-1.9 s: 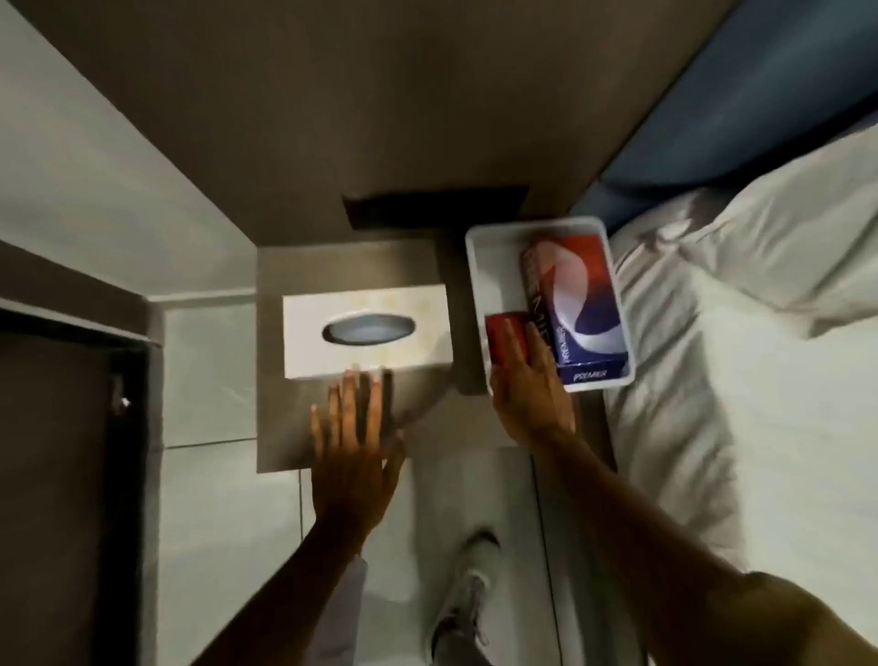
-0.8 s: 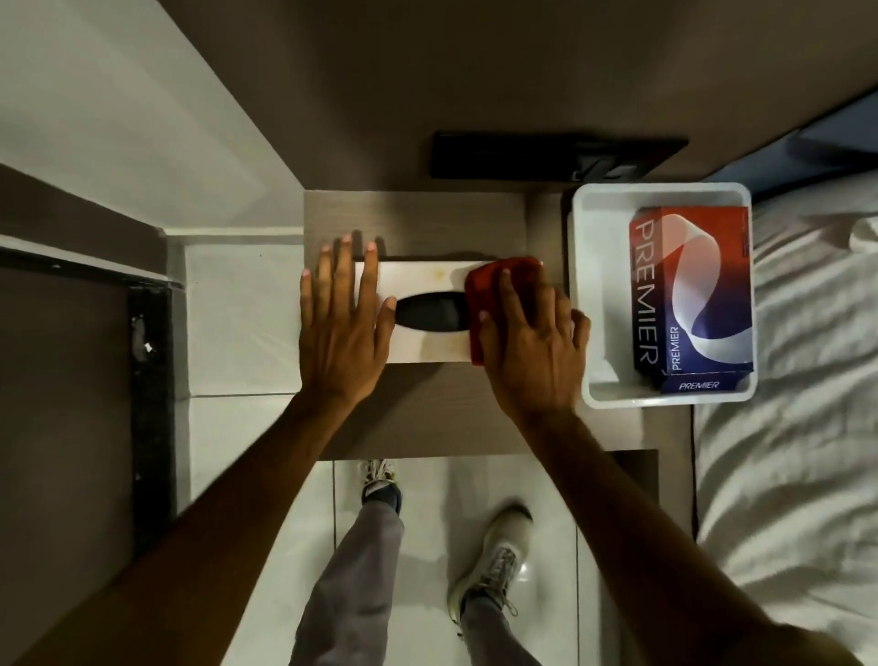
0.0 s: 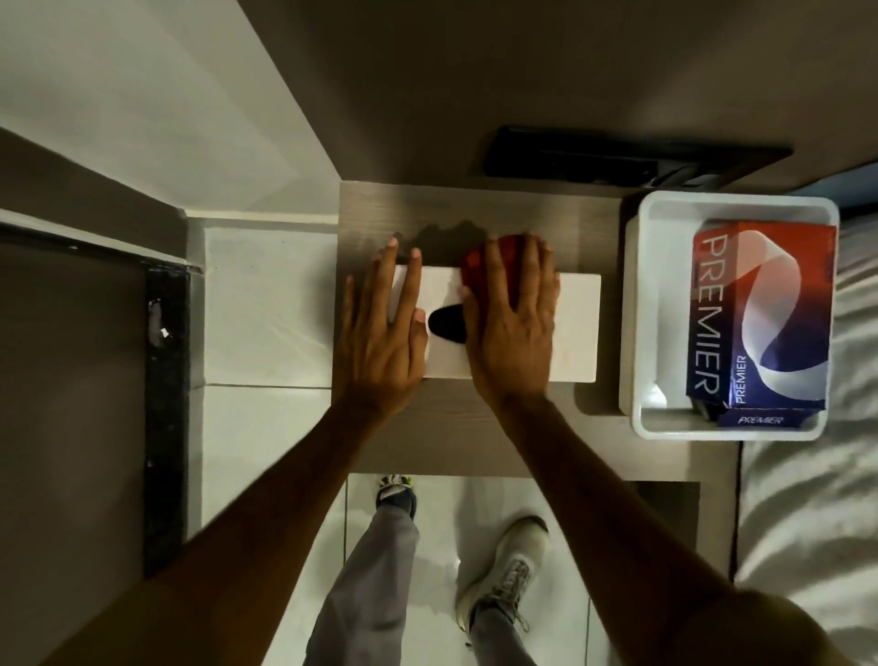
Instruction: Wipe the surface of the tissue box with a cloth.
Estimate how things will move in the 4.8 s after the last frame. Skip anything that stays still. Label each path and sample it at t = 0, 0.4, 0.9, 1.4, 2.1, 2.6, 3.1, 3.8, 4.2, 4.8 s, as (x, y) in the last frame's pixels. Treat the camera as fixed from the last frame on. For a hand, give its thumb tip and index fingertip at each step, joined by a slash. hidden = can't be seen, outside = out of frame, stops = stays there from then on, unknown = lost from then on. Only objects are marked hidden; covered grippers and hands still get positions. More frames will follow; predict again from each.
red cloth: (499, 277) (489, 282) (527, 343) (490, 355) (575, 323) (521, 280) (483, 285) (485, 365) (497, 373) (561, 324)
right hand: (466, 291)/(499, 243) (459, 303)/(484, 248) (497, 365)/(528, 316) (486, 398)/(487, 331) (555, 339)/(587, 292) (494, 298)/(522, 244) (462, 321)/(476, 257) (502, 409)/(487, 346) (517, 418)/(496, 356) (539, 339)/(565, 292)

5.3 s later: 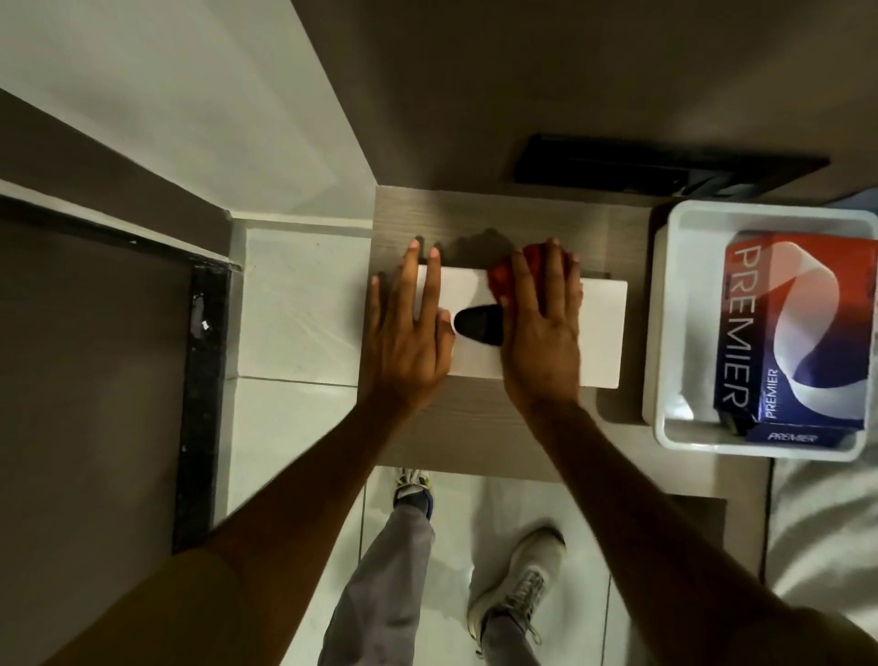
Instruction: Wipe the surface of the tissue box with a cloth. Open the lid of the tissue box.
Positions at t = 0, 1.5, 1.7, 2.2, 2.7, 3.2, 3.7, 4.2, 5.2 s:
red cloth: (528, 282) (507, 361) (565, 352) (552, 299) (639, 398) (695, 365) (707, 385) stops
white tissue box lid with oval slot: (516, 327) (516, 327) (516, 327) (516, 327) (516, 327) (516, 326) (512, 324) (515, 325) (495, 435)
left hand: (436, 309)/(428, 255) (439, 303)/(428, 253) (443, 302)/(428, 254) (442, 302)/(429, 252) (441, 305)/(428, 252) (446, 314)/(398, 286) (465, 313)/(409, 294) (473, 311)/(419, 284) (456, 423)/(398, 394)
right hand: (505, 309)/(527, 249) (503, 397)/(508, 345) (550, 371)/(569, 326) (529, 315)/(554, 270) (636, 400)/(653, 348) (675, 378)/(689, 373) (563, 324)/(620, 319) (561, 319)/(614, 320) (542, 432)/(596, 414)

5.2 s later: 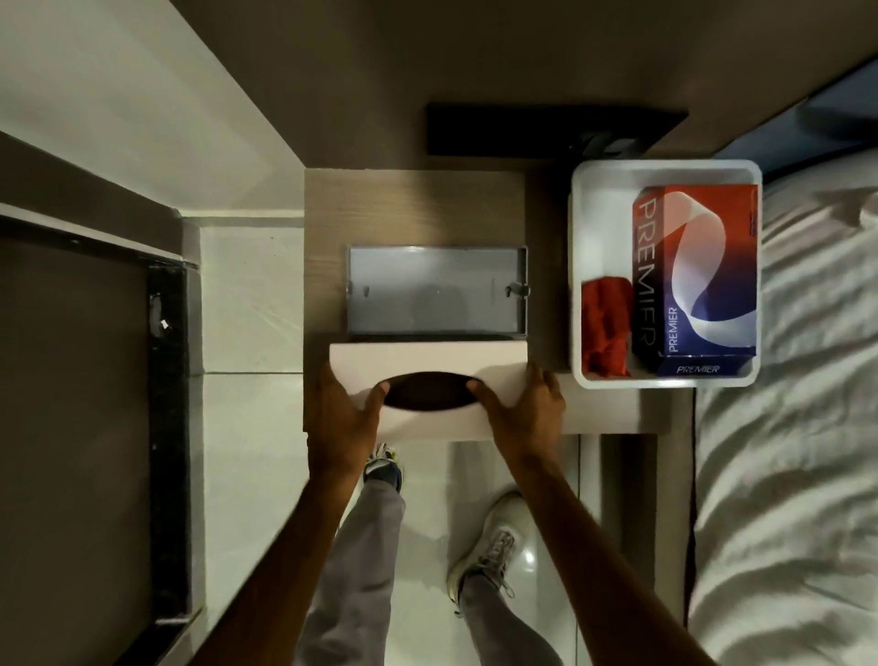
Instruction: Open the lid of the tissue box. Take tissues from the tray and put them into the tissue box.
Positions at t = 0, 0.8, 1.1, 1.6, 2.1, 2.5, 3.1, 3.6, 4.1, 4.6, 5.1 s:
red and blue Premier tissue carton: (696, 279) (693, 273) (717, 258) (758, 253) (771, 260) (766, 252) (727, 268) (696, 265) stops
stack of white tissues: hidden hidden hidden (815, 298) (845, 263) (841, 295) (835, 341) (790, 323) (435, 320) (437, 297) (431, 281)
left hand: (390, 382)/(337, 362) (535, 352)/(530, 321) (741, 376)/(694, 302) (775, 287)/(780, 232) (777, 268)/(791, 206) (816, 286)/(827, 229) (737, 320)/(720, 284) (668, 371)/(751, 412) (403, 310)/(402, 270) (306, 277)/(379, 273) (368, 280)/(363, 260)
right hand: (471, 383)/(523, 365) (660, 352)/(701, 303) (743, 339)/(723, 289) (861, 256)/outside outside (789, 293)/(788, 244) outside/(873, 354) (863, 374)/(845, 328) (527, 381)/(494, 361) (500, 267)/(488, 257) (491, 266)/(507, 265)

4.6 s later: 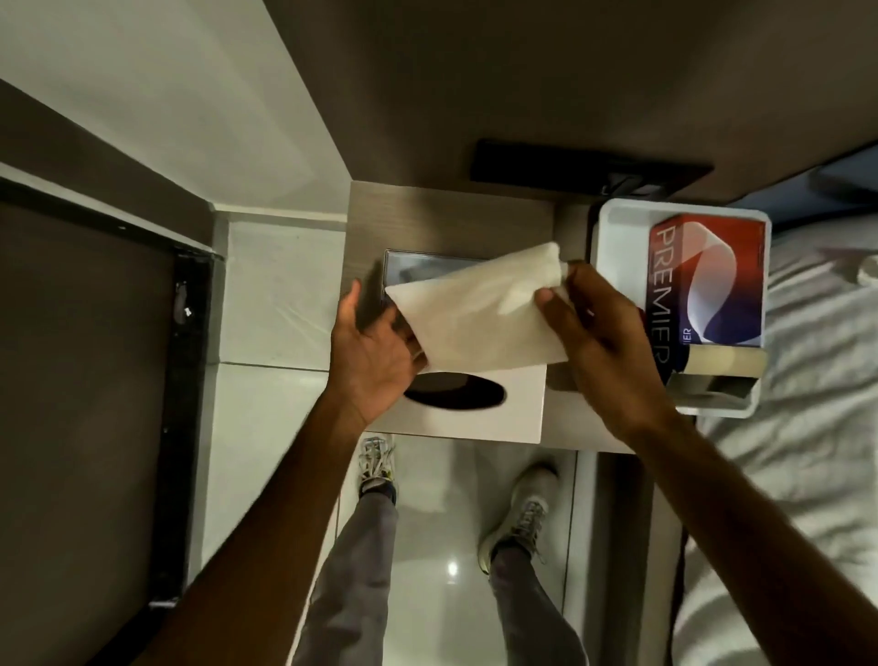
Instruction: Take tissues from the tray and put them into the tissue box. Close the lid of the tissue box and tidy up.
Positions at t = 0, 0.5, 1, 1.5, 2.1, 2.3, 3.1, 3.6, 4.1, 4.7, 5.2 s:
white tissue box lid with oval slot: (454, 391) (454, 391) (454, 391) (456, 388) (472, 292) stops
stack of white tissues: (480, 313) (462, 295) (460, 296) (468, 292) (468, 292) (468, 292) (468, 292) (468, 292) (468, 292) (452, 293) (465, 292)
left hand: (356, 283)/(419, 284) (405, 289)/(399, 270) (390, 287)/(388, 264) (412, 381)/(369, 370) (424, 282)/(381, 274) (426, 282)/(384, 270) (427, 282)/(380, 270) (427, 286)/(376, 271) (421, 297)/(389, 252) (423, 294)/(393, 253) (420, 297)/(390, 243)
right hand: (545, 293)/(534, 283) (519, 287)/(532, 286) (530, 305)/(537, 297) (495, 396)/(547, 388) (519, 291)/(562, 289) (516, 291)/(561, 291) (515, 286)/(560, 286) (510, 291)/(554, 286) (479, 300)/(486, 292) (462, 292)/(469, 285) (490, 281)/(497, 255)

